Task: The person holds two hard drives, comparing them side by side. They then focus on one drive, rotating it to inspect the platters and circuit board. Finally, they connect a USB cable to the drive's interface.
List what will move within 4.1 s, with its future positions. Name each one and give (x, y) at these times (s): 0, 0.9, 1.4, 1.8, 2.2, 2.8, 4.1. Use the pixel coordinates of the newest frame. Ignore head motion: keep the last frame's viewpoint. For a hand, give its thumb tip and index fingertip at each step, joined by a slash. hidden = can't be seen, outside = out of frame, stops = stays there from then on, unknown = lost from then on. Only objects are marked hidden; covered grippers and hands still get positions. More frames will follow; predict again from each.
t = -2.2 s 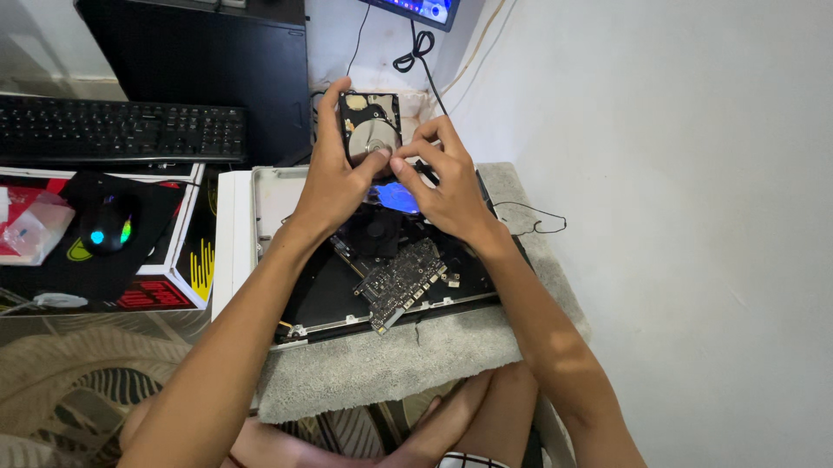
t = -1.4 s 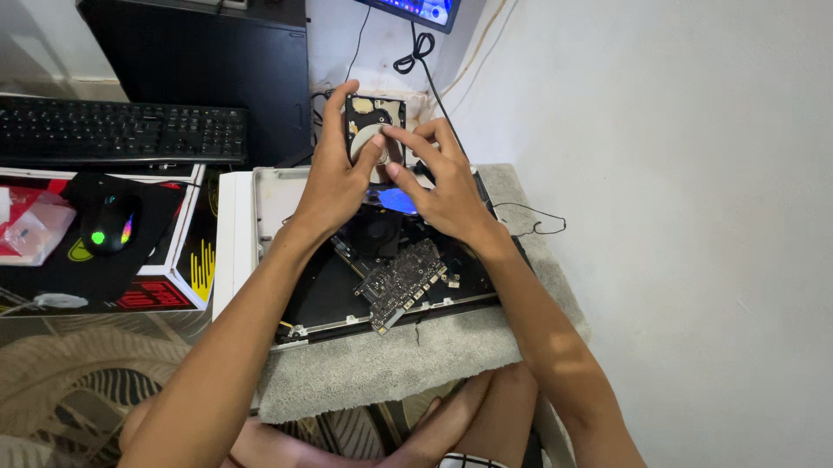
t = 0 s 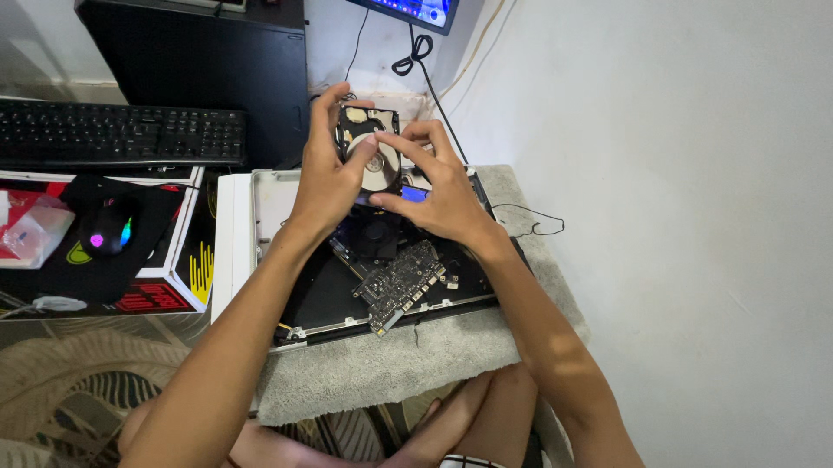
opened laptop hard drive: (370, 152) (368, 136) (373, 126) (372, 125) (374, 129) stops
left hand: (372, 138)/(352, 87) (357, 120)/(338, 73) (354, 105)/(354, 59) (357, 111)/(355, 62) (361, 113)/(360, 64) stops
right hand: (371, 199)/(376, 134) (375, 185)/(378, 139) (382, 173)/(384, 129) (384, 176)/(392, 149) (381, 178)/(385, 128) (396, 163)/(392, 151) (391, 167)/(387, 130)

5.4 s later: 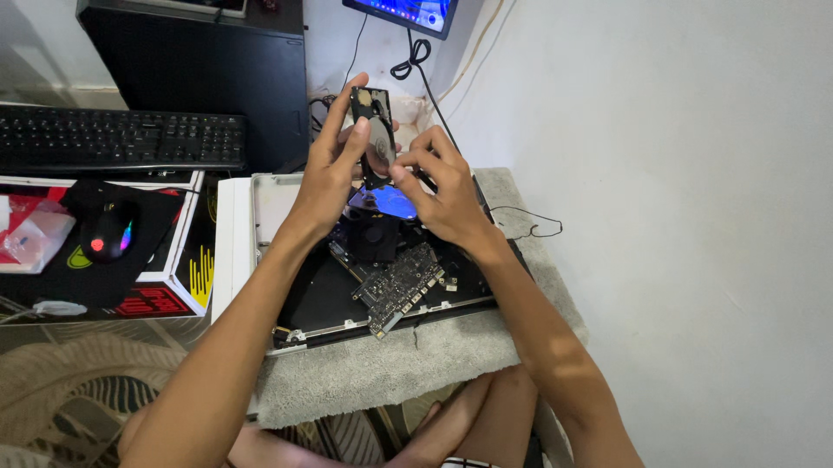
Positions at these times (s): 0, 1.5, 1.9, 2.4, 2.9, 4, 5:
opened laptop hard drive: (374, 135) (374, 137) (390, 154) (393, 160) (392, 140) (390, 145) (391, 155)
left hand: (365, 121)/(366, 73) (366, 122)/(365, 76) (393, 145)/(408, 146) (343, 121)/(396, 138) (403, 144)/(395, 146) (402, 150)/(391, 134) (387, 131)/(380, 160)
right hand: (395, 167)/(395, 171) (401, 164)/(402, 176) (400, 157)/(425, 97) (398, 159)/(423, 144) (416, 140)/(428, 132) (405, 153)/(418, 125) (415, 142)/(418, 124)

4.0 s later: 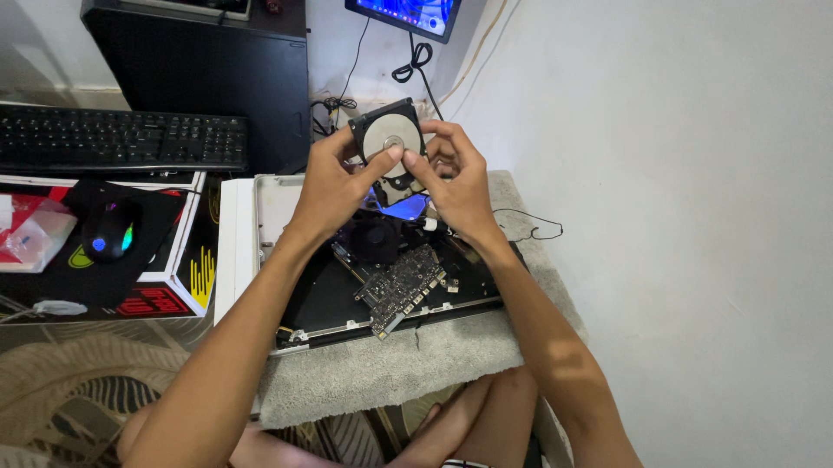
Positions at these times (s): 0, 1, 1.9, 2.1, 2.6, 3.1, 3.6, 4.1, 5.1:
left hand: (405, 152)/(395, 136) (390, 133)/(383, 162) (394, 136)/(390, 157) (387, 125)/(384, 152) (362, 121)/(390, 161) (357, 122)/(387, 159) (357, 120)/(389, 158) (360, 119)/(394, 132) (386, 141)/(396, 106)
right hand: (408, 155)/(421, 127) (418, 144)/(420, 126) (418, 146)/(419, 127) (395, 169)/(417, 125) (413, 149)/(420, 129) (398, 167)/(419, 124) (401, 163)/(419, 126) (401, 162)/(417, 125) (395, 158)/(405, 115)

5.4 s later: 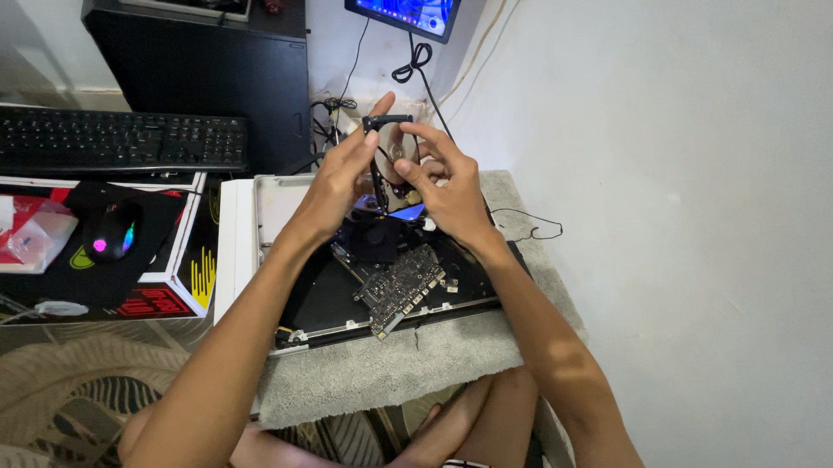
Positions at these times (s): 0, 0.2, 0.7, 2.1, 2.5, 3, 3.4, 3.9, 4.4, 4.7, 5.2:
opened laptop hard drive: (394, 162) (389, 163) (376, 155) (380, 155) (376, 150) (388, 150) (398, 151) (414, 141) (411, 142) (404, 141) (403, 138)
left hand: (373, 134)/(388, 97) (377, 138)/(396, 100) (365, 126)/(374, 89) (389, 142)/(383, 94) (408, 170)/(371, 93) (388, 145)/(371, 96) (409, 159)/(401, 132) (414, 185)/(416, 139) (413, 173)/(408, 131) (406, 156)/(397, 117) (399, 144)/(398, 115)
right hand: (396, 163)/(403, 123) (396, 165)/(401, 130) (404, 161)/(392, 176) (397, 166)/(393, 156) (381, 200)/(393, 157) (420, 148)/(413, 127) (432, 139)/(419, 123) (443, 132)/(426, 119) (424, 137)/(407, 124) (419, 139)/(402, 130) (405, 163)/(400, 131)

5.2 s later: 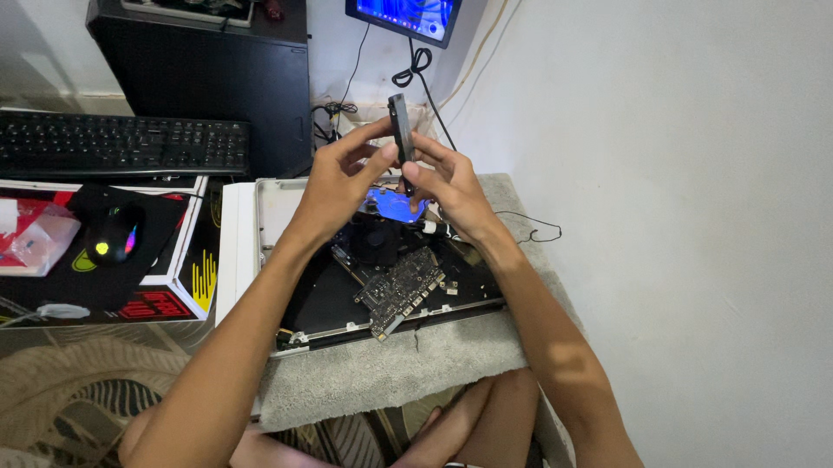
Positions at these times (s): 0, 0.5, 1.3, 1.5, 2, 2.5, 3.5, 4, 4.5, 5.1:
left hand: (398, 147)/(397, 119) (393, 144)/(393, 117) (398, 151)/(389, 119) (397, 155)/(384, 117) (390, 148)/(382, 114) (381, 147)/(383, 116) (388, 148)/(387, 116) (392, 150)/(402, 143) (396, 150)/(400, 149) (392, 148)/(388, 122)

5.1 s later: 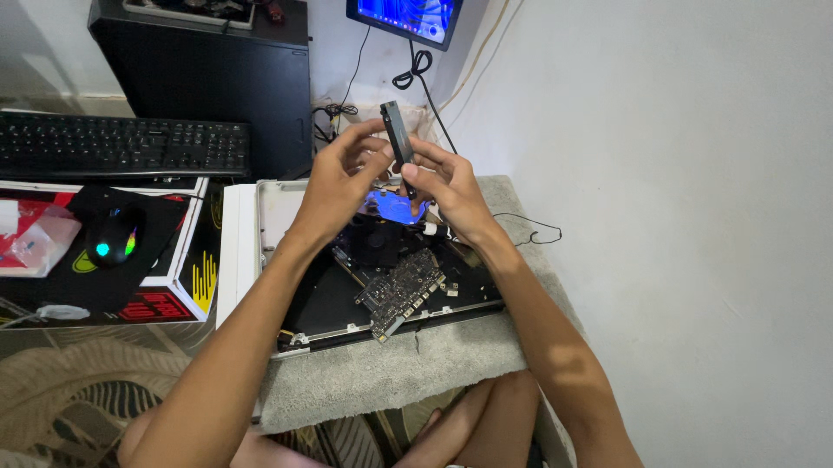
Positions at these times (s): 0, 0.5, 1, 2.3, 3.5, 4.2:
left hand: (394, 150)/(389, 124) (397, 153)/(398, 137) (386, 144)/(395, 139) (370, 130)/(389, 147) (365, 132)/(389, 149) (367, 129)/(393, 161)

